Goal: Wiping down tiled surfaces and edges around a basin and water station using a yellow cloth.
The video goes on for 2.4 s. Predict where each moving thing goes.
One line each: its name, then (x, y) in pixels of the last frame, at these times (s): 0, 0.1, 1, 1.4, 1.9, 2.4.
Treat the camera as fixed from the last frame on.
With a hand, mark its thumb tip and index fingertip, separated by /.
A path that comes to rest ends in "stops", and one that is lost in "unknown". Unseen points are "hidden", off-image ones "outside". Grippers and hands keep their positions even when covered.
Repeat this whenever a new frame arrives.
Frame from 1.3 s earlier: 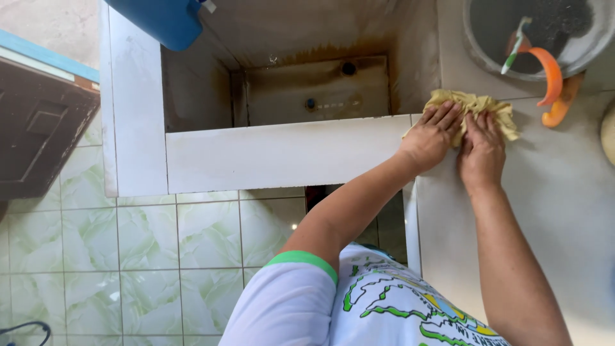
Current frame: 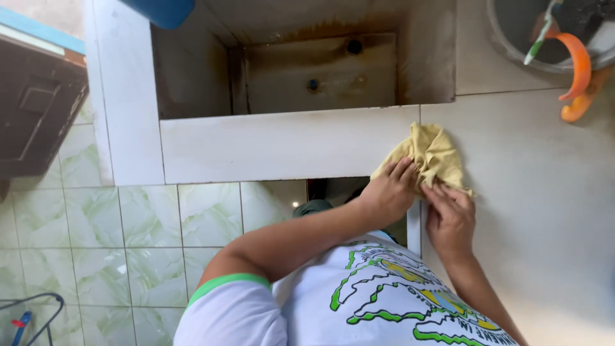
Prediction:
yellow cloth: (428, 161) (426, 157) (443, 164) (492, 91) (462, 175) (521, 110)
left hand: (409, 195)/(414, 170) (409, 196)/(416, 171) (411, 188)/(428, 166) (476, 118)/(487, 89) (427, 198)/(445, 189) (494, 127)/(514, 113)
right hand: (436, 197)/(427, 180) (429, 192)/(428, 174) (442, 203)/(445, 179) (484, 122)/(492, 92) (458, 222)/(458, 201) (518, 141)/(525, 121)

